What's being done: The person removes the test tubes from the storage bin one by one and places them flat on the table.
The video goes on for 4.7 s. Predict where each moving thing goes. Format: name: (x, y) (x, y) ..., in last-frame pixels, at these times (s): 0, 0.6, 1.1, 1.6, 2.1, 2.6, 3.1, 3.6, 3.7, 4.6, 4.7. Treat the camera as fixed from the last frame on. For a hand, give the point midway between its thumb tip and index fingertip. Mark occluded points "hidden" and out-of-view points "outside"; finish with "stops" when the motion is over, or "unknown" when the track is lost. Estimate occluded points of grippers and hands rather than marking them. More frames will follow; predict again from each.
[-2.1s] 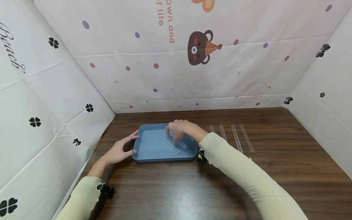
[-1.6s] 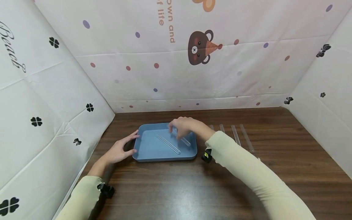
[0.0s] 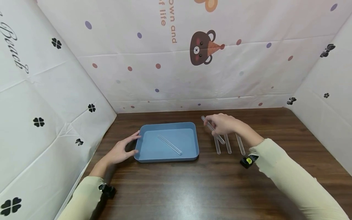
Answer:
clear glass test tube: (213, 130) (234, 131) (249, 132) (258, 134) (261, 138) stops
right hand: (211, 131) (231, 131) (247, 131) (257, 132) (259, 136) (260, 138) (258, 137) (260, 133) (260, 132) (240, 127) (238, 126)

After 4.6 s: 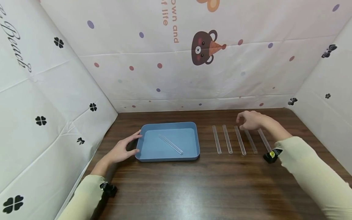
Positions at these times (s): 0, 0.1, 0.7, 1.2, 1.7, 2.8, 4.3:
right hand: (241, 127) (239, 126) (223, 125) (208, 125) (193, 127) (170, 140) (168, 148)

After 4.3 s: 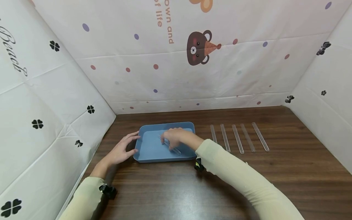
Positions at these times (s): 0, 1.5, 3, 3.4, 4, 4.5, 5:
clear glass test tube: (169, 145) (173, 141) (198, 131) (209, 129) (232, 127) (250, 127) (266, 127)
right hand: (166, 148) (168, 143) (195, 133) (207, 132) (230, 130) (250, 129) (266, 128)

